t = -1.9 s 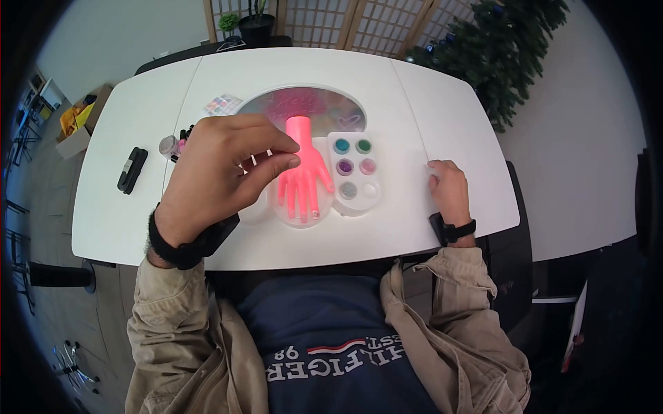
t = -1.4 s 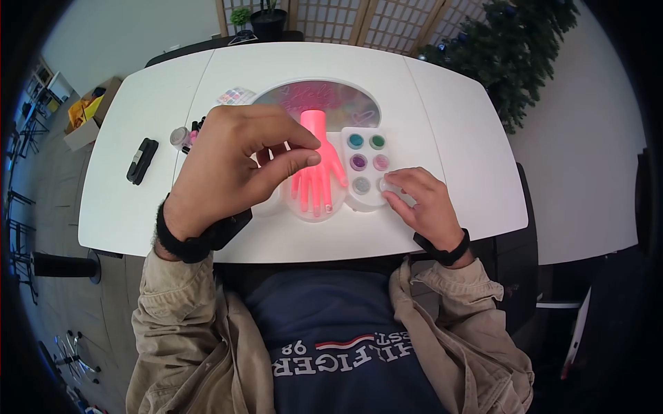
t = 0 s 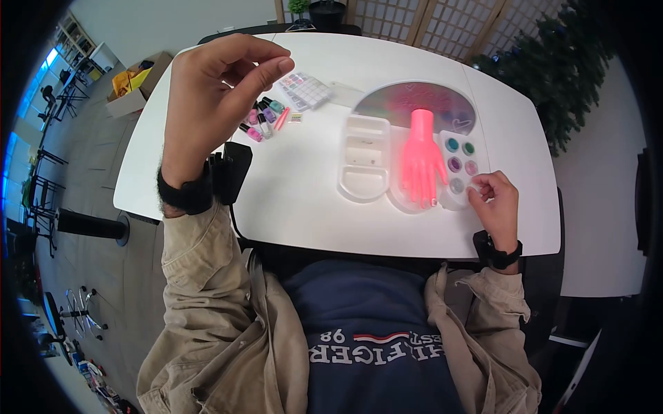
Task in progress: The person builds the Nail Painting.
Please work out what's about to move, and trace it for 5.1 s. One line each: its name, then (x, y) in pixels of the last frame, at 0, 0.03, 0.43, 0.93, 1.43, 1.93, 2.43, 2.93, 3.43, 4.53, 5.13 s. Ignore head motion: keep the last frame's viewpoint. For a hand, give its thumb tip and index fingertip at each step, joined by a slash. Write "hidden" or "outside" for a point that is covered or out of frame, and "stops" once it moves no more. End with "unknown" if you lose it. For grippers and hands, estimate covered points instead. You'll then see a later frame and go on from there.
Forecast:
large clear plastic nail case: (304, 91) (304, 91) (304, 91) (304, 91) (304, 91) (290, 90) (264, 68) (373, 91) (382, 106) stops
colorful nail sticker sheet: (293, 83) (293, 83) (293, 83) (293, 83) (293, 83) (282, 86) (275, 86) hidden hidden (318, 133) (318, 133)
small clear gridded sheet: hidden hidden hidden hidden hidden hidden (343, 105) (343, 105) (343, 105) (343, 105) (328, 105)
left hand: (289, 66)/(283, 59) (285, 65)/(279, 58) (224, 56)/(220, 52) (242, 64)/(237, 57) (291, 93)/(282, 68) (292, 113)/(278, 64) (258, 66)/(257, 48) (354, 81)/(360, 67) (369, 96)/(374, 86) (320, 88)/(323, 65) (317, 117)/(320, 85)
right hand: (471, 191)/(476, 181) (471, 191)/(477, 181) (475, 187)/(481, 179) (428, 228)/(434, 226) (422, 245)/(431, 245) (424, 242)/(434, 246) (423, 241)/(432, 244) (422, 240)/(431, 241) (426, 237)/(435, 239) (423, 237)/(432, 237) (422, 236)/(431, 234)

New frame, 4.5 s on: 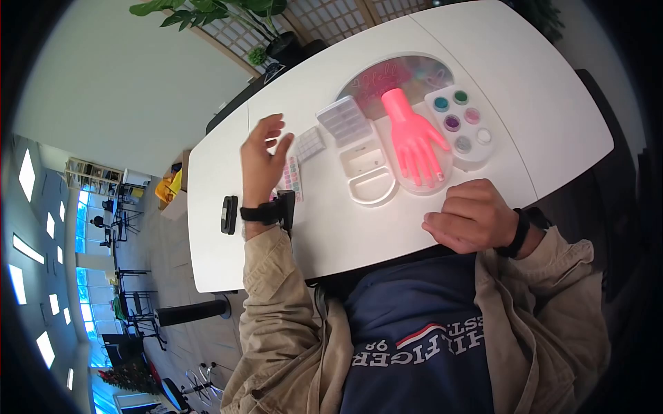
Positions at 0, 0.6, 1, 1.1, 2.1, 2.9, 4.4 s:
small clear gridded sheet: (309, 144) (309, 142) (287, 141) (279, 133) (340, 123) (347, 126) hidden
left hand: (290, 136)/(281, 117) (312, 153)/(298, 127) (284, 142)/(283, 132) (272, 136)/(268, 127) (330, 133)/(330, 122) (316, 135)/(321, 126) (285, 163)/(282, 151)

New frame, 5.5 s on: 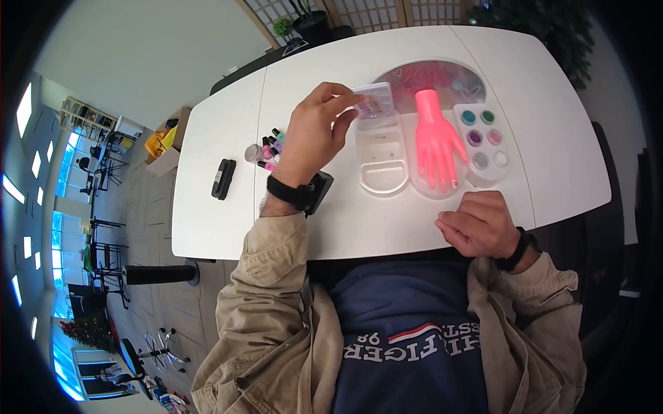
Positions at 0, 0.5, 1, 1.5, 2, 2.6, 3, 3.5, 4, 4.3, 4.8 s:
pink nail stick: hidden (296, 148) (297, 154) (337, 132) (361, 121) stops
left hand: (352, 112)/(362, 99) (287, 115)/(283, 112) (290, 144)/(286, 141) (334, 125)/(329, 120) (356, 117)/(349, 112) (357, 124)/(358, 120) (331, 115)/(333, 103) (333, 128)/(342, 113) (260, 127)/(256, 109) (253, 153)/(247, 133) (261, 161)/(258, 144)

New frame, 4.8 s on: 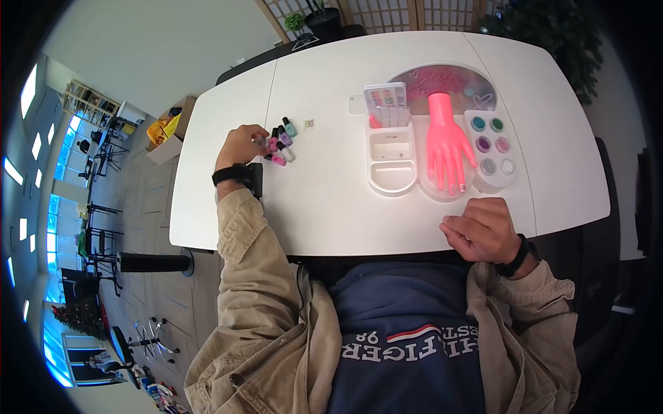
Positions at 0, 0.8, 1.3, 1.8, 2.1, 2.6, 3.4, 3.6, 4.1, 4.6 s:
round clear jar: (259, 142) (319, 112) (402, 147) (407, 150) (406, 148) (398, 147) stops
clear flat plastic lid: (357, 105) (357, 105) (357, 105) (357, 105) (357, 105) (357, 105) (357, 105) (358, 119) (356, 126) (353, 128)
left hand: (267, 153)/(265, 136) (320, 126)/(328, 102) (397, 158)/(408, 138) (400, 160)/(405, 145) (396, 163)/(403, 148) (356, 114)/(361, 106) (349, 132)/(343, 119) (353, 134)/(344, 122) (349, 133)/(341, 125) (300, 132)/(304, 122)

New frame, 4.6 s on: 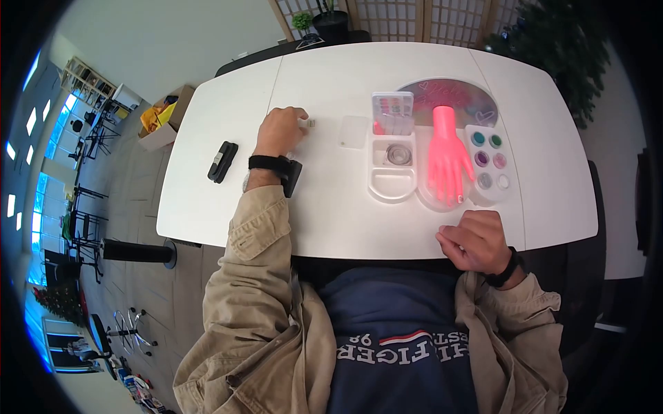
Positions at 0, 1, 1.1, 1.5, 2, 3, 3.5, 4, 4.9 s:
tiny beige packet: (310, 123) (377, 140) (378, 147) (379, 152) (379, 152) hidden hidden hidden hidden
clear flat plastic lid: (354, 131) hidden hidden hidden (355, 133) (395, 161) (436, 233) (450, 211) (392, 151)
left hand: (301, 130)/(305, 120) (369, 138)/(366, 133) (374, 144)/(368, 141) (367, 141)/(360, 138) (354, 151)/(356, 111) (386, 191)/(408, 123) (430, 232)/(455, 192) (426, 222)/(446, 176) (374, 170)/(385, 145)
right hand: (441, 233)/(447, 233) (442, 235)/(448, 233) (442, 235)/(448, 233) (443, 234)/(449, 231) (445, 233)/(449, 231) (452, 224)/(457, 219) (460, 223)/(467, 224) (473, 212)/(480, 219) (464, 225)/(460, 220)

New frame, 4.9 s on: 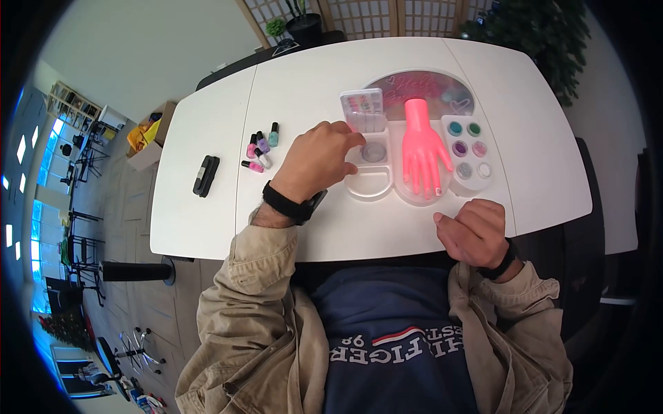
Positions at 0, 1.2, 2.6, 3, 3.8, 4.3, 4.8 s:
light pink nail polish bottle: (253, 166) (253, 166) (250, 167) (332, 165) (352, 169) stops
left hand: (349, 171)/(358, 144) (358, 163)/(359, 147) (244, 173)/(242, 163) (324, 162)/(333, 149) (346, 173)/(356, 155) (241, 139)/(237, 132) (250, 151)/(243, 144)
right hand: (444, 219)/(438, 214) (436, 224)/(435, 227) (428, 232)/(422, 232) stops

